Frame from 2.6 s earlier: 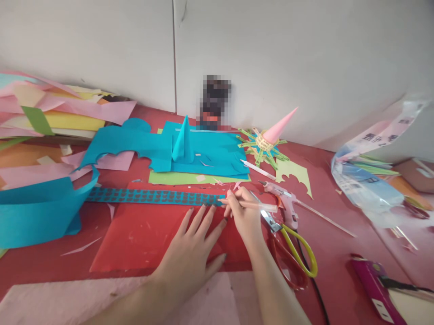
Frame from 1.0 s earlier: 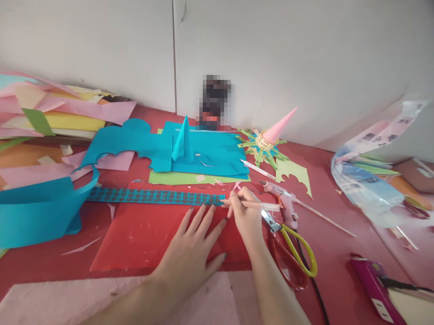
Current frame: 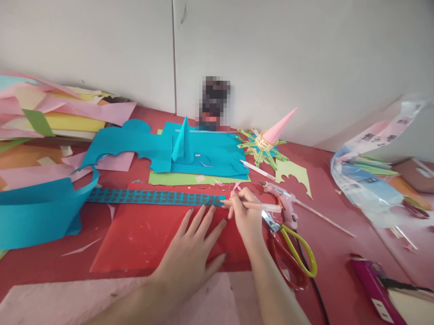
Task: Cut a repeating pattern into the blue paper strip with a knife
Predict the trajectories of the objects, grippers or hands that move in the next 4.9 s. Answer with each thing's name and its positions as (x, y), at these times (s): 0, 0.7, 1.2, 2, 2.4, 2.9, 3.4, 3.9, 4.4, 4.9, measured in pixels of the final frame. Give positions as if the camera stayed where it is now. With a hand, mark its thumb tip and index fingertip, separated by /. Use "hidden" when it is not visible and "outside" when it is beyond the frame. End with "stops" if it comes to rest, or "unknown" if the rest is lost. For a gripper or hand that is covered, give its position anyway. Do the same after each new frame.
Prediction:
right hand: (232, 192)/(237, 206) (232, 190)/(237, 207) (229, 192)/(235, 207) (232, 192)/(237, 207) (232, 194)/(238, 208) (229, 193)/(235, 208) (231, 193)/(236, 208) (232, 193)/(237, 207) (231, 194)/(237, 208) (242, 190)/(245, 205)

